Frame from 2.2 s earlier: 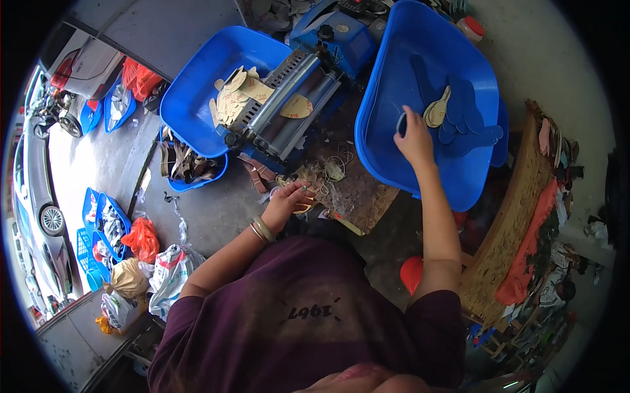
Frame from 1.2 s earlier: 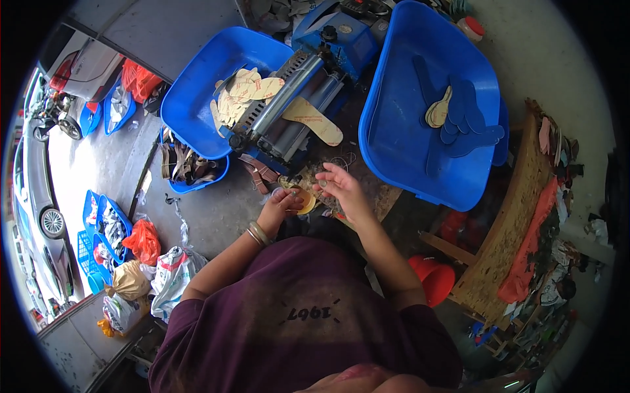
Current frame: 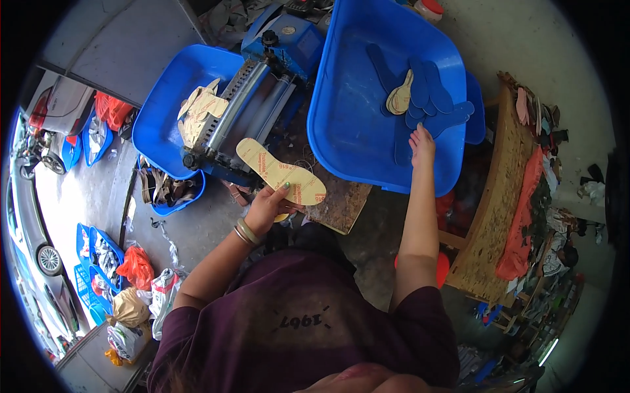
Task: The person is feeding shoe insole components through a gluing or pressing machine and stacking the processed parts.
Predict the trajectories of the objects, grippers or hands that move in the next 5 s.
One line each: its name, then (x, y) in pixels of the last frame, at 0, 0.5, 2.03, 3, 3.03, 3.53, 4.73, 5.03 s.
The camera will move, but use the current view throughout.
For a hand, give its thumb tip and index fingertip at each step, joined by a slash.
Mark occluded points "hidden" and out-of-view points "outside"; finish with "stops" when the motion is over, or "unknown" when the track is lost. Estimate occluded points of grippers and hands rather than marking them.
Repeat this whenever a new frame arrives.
tan and blue insole: (281, 174) (272, 148) hidden hidden hidden hidden hidden hidden
bunch of tan and blue insoles: (426, 88) (420, 89) (225, 199) (231, 192) (231, 192) (207, 193) (198, 188) (200, 182)
left hand: (286, 184)/(294, 186) (280, 155)/(289, 159) (212, 203)/(231, 187) (215, 197)/(219, 172) (214, 196)/(218, 171) (195, 190)/(202, 171) (188, 191)/(204, 170) (194, 186)/(210, 168)
right hand: (419, 125)/(418, 129) (436, 95)/(429, 97) (271, 228)/(261, 195) (281, 189)/(273, 175) (280, 189)/(272, 174) (269, 222)/(254, 188) (263, 231)/(265, 178) (262, 228)/(257, 191)

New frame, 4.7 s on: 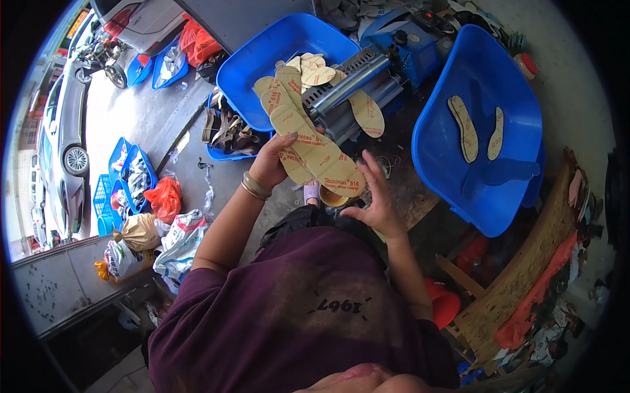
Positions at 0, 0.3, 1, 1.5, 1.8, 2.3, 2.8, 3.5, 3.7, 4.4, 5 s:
bunch of tan and blue insoles: (305, 138) (310, 133) (313, 141) (299, 150) (312, 145) (312, 147) (302, 155) (334, 150) (326, 159) (357, 162) (380, 138)
left hand: (293, 136)/(311, 125) (300, 134)/(317, 125) (319, 173)/(326, 150) (317, 174)/(318, 157) (329, 177)/(331, 163) (324, 171)/(326, 162) (305, 166)/(320, 164) (335, 174)/(339, 167) (324, 182)/(328, 173) (356, 189)/(359, 179) (388, 160)/(392, 156)
right hand: (348, 203)/(370, 156) (345, 201)/(352, 165) (350, 193)/(356, 157) (384, 148)/(389, 127) (345, 176)/(343, 168) (352, 175)/(351, 165) (391, 130)/(390, 123) (393, 176)/(390, 168) (401, 166)/(400, 159) (465, 146)/(476, 139) (457, 146)/(476, 135)

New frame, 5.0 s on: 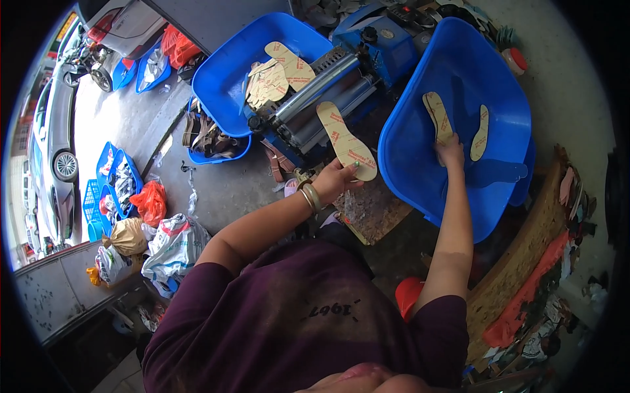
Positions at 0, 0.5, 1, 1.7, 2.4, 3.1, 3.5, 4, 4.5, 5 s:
bunch of tan and blue insoles: (345, 142) (327, 114) (327, 114) hidden hidden hidden hidden hidden hidden hidden
stacked pair of tan and blue insoles: (439, 120) (385, 162) (306, 165) (310, 167) (346, 153) (332, 105) (332, 105) hidden hidden hidden
tan and blue insole: (460, 108) (460, 108) (460, 108) (460, 108) (452, 103) (468, 108) (388, 157) (355, 155) (287, 85) (287, 85)
stacked pair of tan and blue insoles: (496, 173) (496, 173) (496, 173) (496, 173) (496, 173) (496, 173) (496, 173) (491, 164) (397, 176) (315, 151)
left hand: (355, 165)/(360, 159) (334, 176)/(349, 164) (299, 194)/(315, 177) (308, 192)/(317, 177) (350, 177)/(352, 162) (346, 171)/(341, 159) (359, 175)/(366, 165) (344, 168)/(349, 161) (325, 149)/(350, 148) (322, 168)/(330, 159)
right hand: (435, 145)/(456, 132) (360, 212)/(386, 176) (320, 207)/(332, 173) (334, 157)/(343, 134) (445, 122)/(457, 118) (471, 124)/(476, 119) (459, 159)/(458, 151) (509, 158)/(516, 157) (418, 212)/(422, 214) (329, 205)/(337, 180)

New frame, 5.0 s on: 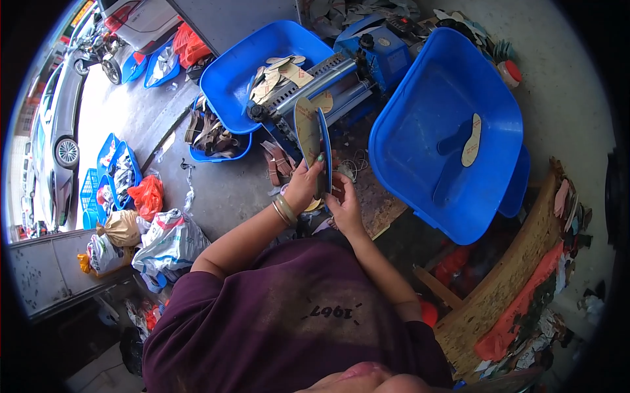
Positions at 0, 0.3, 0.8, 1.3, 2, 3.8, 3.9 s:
stacked pair of tan and blue insoles: (313, 145) (300, 166) (307, 154) (325, 163) (354, 130) hidden hidden
tan and blue insole: (471, 140) (471, 140) (471, 140) (474, 139) (459, 128) (335, 118) (335, 118)
left hand: (318, 161)/(327, 153) (303, 169)/(310, 172) (298, 166)/(312, 164) (323, 174)/(330, 173) (351, 135)/(356, 132) (337, 133)/(344, 134) (340, 130)/(345, 131)
right hand: (322, 197)/(332, 174) (355, 162)/(352, 146) (347, 155)/(343, 142) (464, 150)/(476, 148) (464, 170)/(472, 155) (443, 160)/(453, 156) (451, 158)/(464, 156)

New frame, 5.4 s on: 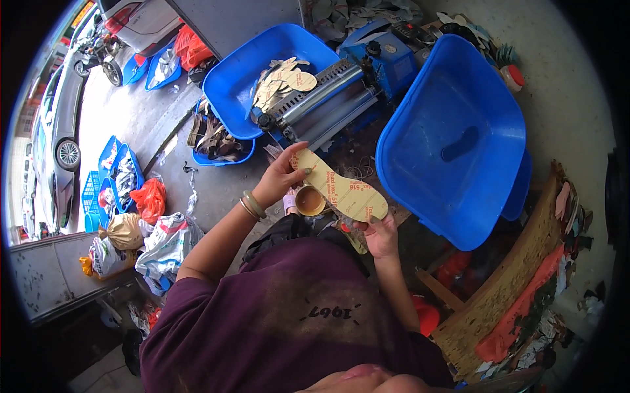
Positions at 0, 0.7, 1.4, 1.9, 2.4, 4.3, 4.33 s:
tan and blue insole: (340, 187) (339, 119) (339, 119) hidden hidden hidden hidden
tan and blue insole: (460, 144) (460, 144) (471, 145) (466, 148) (482, 127) hidden hidden
left hand: (310, 172)/(309, 144) (284, 184)/(290, 185) (247, 217)/(254, 231) (208, 238)/(214, 245) (230, 230)/(230, 233) (221, 101)/(225, 101) (222, 101)/(225, 101)
right hand: (371, 220)/(375, 190) (356, 180)/(358, 168) (455, 144)/(457, 150) (449, 149)/(451, 156) (449, 151)/(458, 141) (272, 143)/(278, 144) (272, 143)/(278, 144)

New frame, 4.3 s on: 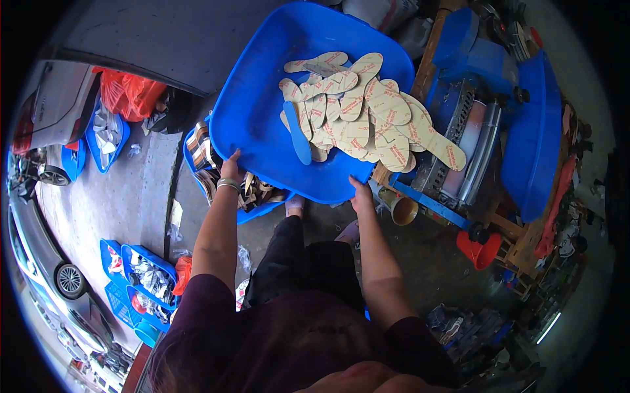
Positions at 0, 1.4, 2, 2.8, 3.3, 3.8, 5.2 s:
blue plastic basin of insoles: (310, 103) (287, 142) (487, 327) (469, 357) (484, 361) (500, 349) (518, 333)
left hand: (239, 150)/(239, 146) (220, 213)/(224, 205) outside/(309, 372) (473, 313)/(474, 309) (491, 325)/(492, 323) (505, 323)/(507, 320) (526, 315)/(527, 313)
right hand: (350, 177)/(352, 172) (345, 231)/(349, 211) (424, 384)/(438, 374) (428, 367)/(432, 363) (447, 364)/(447, 361) (471, 354)/(472, 352) (504, 335)/(503, 334)

